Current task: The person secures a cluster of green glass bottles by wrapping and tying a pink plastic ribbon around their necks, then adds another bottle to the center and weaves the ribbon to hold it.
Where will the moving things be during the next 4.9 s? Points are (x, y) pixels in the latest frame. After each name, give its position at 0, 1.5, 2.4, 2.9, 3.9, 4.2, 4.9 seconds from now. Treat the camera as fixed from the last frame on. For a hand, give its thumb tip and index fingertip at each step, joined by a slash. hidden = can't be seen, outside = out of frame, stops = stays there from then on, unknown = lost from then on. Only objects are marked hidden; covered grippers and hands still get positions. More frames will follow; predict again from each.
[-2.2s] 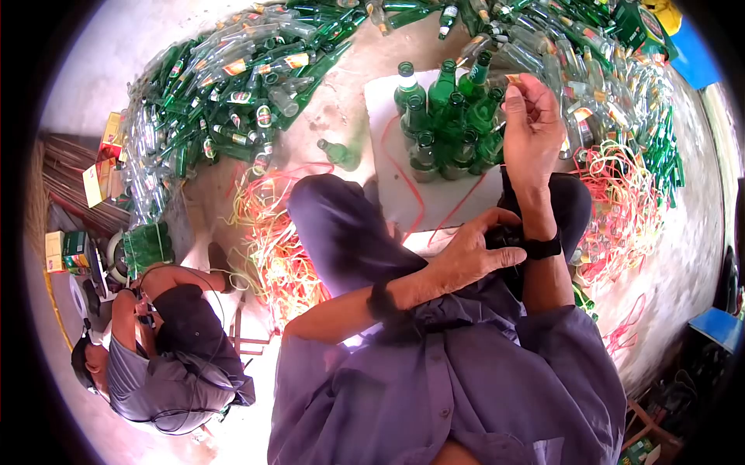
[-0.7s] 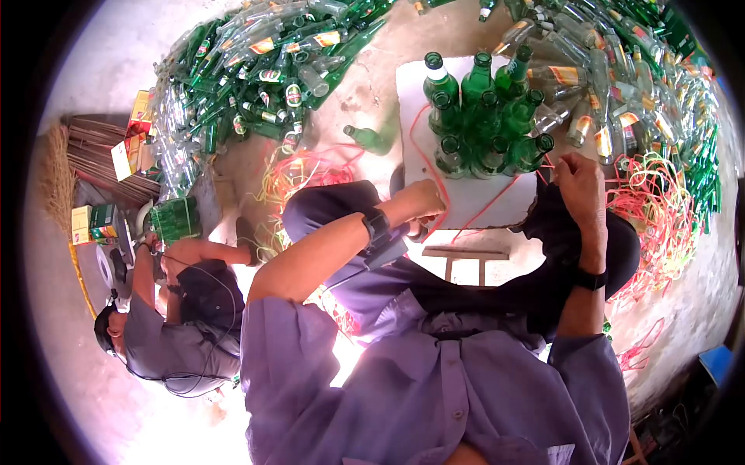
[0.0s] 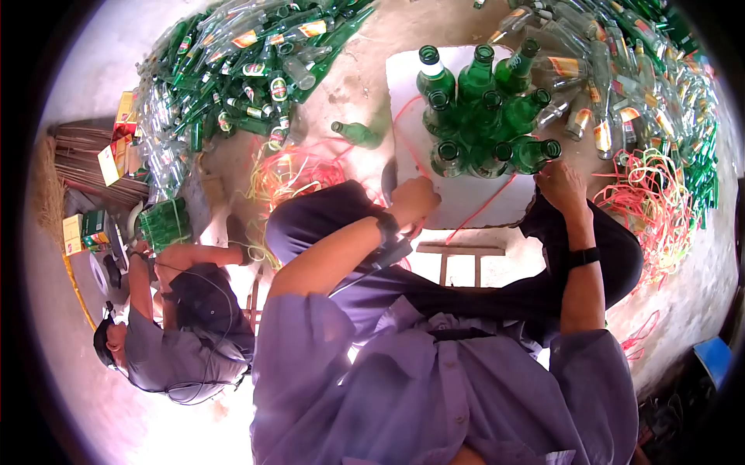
pink plastic ribbon: (419, 169) (400, 128) (462, 220) (485, 201) (471, 193) (465, 196) (454, 193)
left hand: (432, 191)/(425, 192) (392, 139)/(392, 132) (446, 195)/(446, 191) (457, 185)/(462, 184) (459, 180)/(466, 184) (452, 176)/(458, 185) (457, 195)/(456, 191)
right hand: (540, 173)/(549, 177) (541, 142)/(541, 145) (535, 185)/(533, 184) (508, 183)/(502, 191) (481, 189)/(478, 194) (471, 198)/(470, 210) (455, 209)/(460, 223)

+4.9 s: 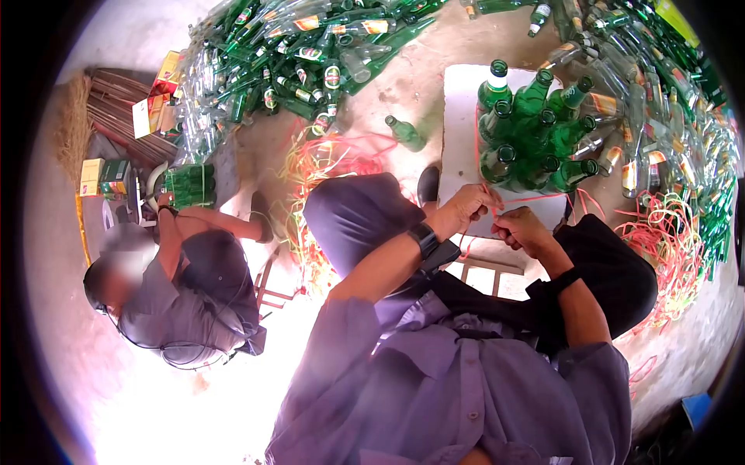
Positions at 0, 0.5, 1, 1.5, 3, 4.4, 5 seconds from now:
pink plastic ribbon: (495, 201) (493, 202) (494, 202) (495, 207) (501, 196) (484, 185) (485, 185)
left hand: (498, 202)/(497, 199) (495, 204)/(497, 199) (495, 201)/(498, 195) (494, 197)/(496, 196) (493, 193)/(490, 202) (475, 161)/(473, 166) (473, 169)/(477, 165)
right hand: (494, 215)/(496, 229) (494, 215)/(495, 228) (494, 218)/(496, 230) (503, 213)/(505, 227) (508, 200)/(504, 193) (491, 200)/(492, 206) (492, 195)/(489, 200)

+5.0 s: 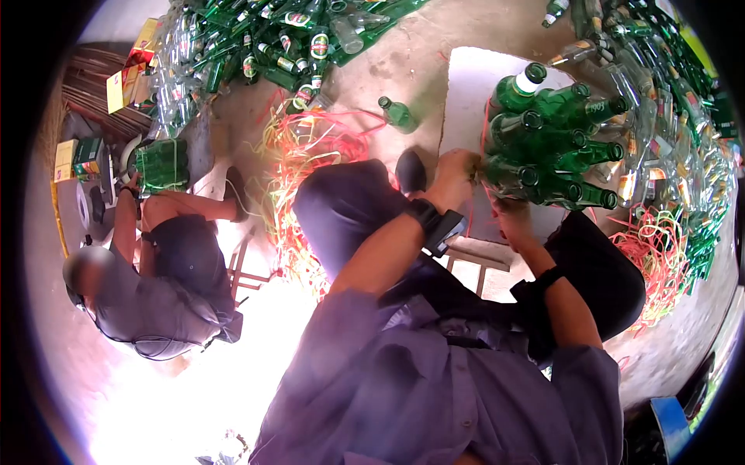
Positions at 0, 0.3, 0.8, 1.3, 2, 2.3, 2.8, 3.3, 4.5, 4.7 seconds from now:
right hand: (491, 198)/(487, 202) (494, 204)/(494, 207) (477, 203)/(475, 217) (496, 208)/(497, 206) (494, 202)/(500, 207) (494, 204)/(497, 215) (465, 196)/(457, 209) (455, 206)/(447, 214) (479, 184)/(478, 181) (479, 183)/(478, 189)

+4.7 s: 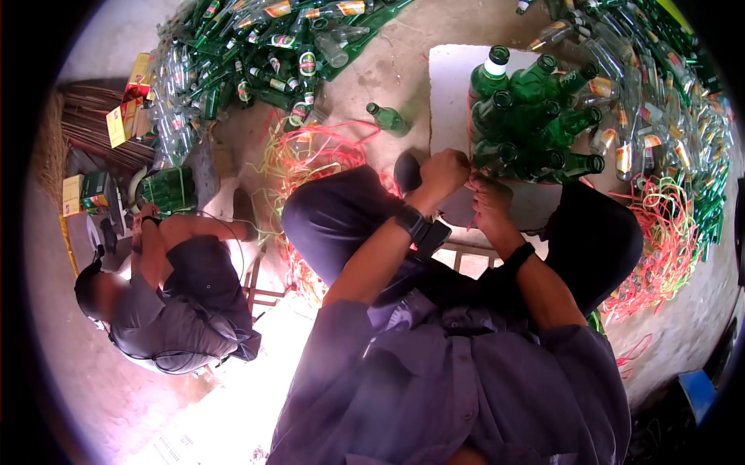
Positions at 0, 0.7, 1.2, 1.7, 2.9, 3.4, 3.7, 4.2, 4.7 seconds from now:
right hand: (471, 171)/(471, 178) (468, 176)/(476, 175) (468, 172)/(477, 175) (467, 171)/(473, 174) (471, 172)/(472, 174) (470, 179)/(468, 171) (469, 179)/(469, 174) (473, 186)/(472, 189) (472, 184)/(473, 186)

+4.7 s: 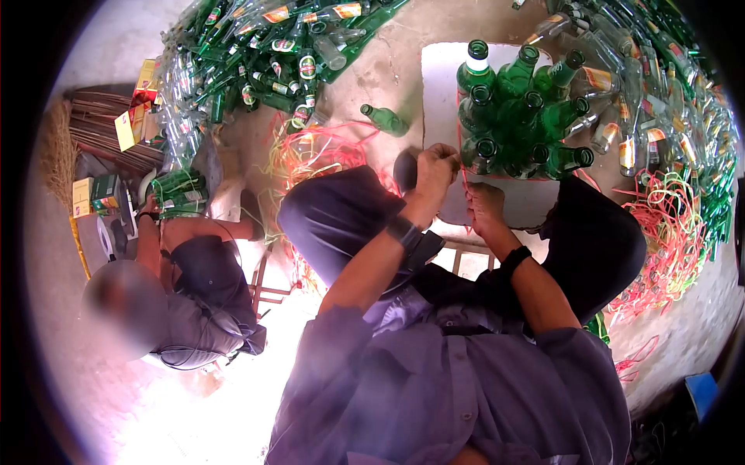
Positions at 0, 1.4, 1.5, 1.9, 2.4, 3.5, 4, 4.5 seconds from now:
left hand: (458, 154)/(459, 153) (461, 173)/(459, 173) (462, 172)/(460, 172) (460, 168)/(459, 169) (460, 168)/(456, 165) (458, 160)/(463, 160) (459, 160)/(462, 163) (462, 170)/(468, 175)
right hand: (465, 182)/(465, 184) (461, 187)/(459, 196) (462, 189)/(459, 198) (459, 191)/(456, 199) (461, 193)/(459, 201) stops

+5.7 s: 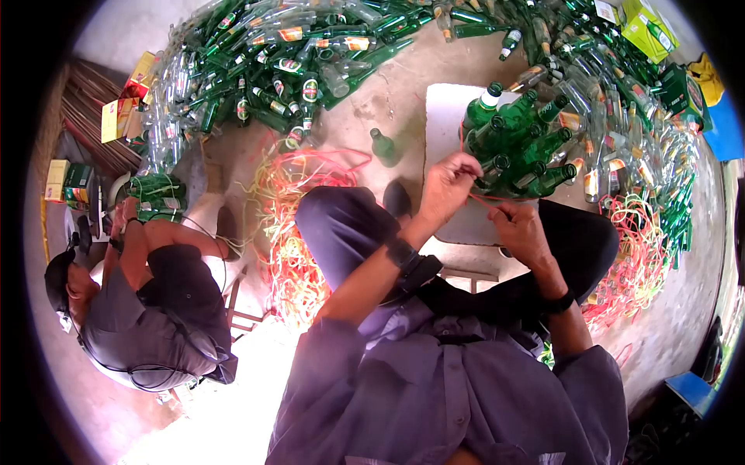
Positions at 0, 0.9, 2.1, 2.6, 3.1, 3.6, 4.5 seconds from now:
pink plastic ribbon: (476, 196) (506, 191) (508, 192) (503, 196) (495, 199) (493, 197) (494, 186)
left hand: (466, 170)/(474, 163) (485, 186)/(496, 188) (510, 168)/(510, 150) (509, 169)/(505, 154) (519, 164)/(511, 153) (516, 169)/(509, 155) (484, 177)/(483, 174)
right hand: (495, 210)/(497, 218) (514, 194)/(512, 200) (527, 211)/(517, 221) (490, 245)/(496, 256) (482, 262)/(482, 264) (487, 262)/(480, 245) (524, 173)/(525, 147)

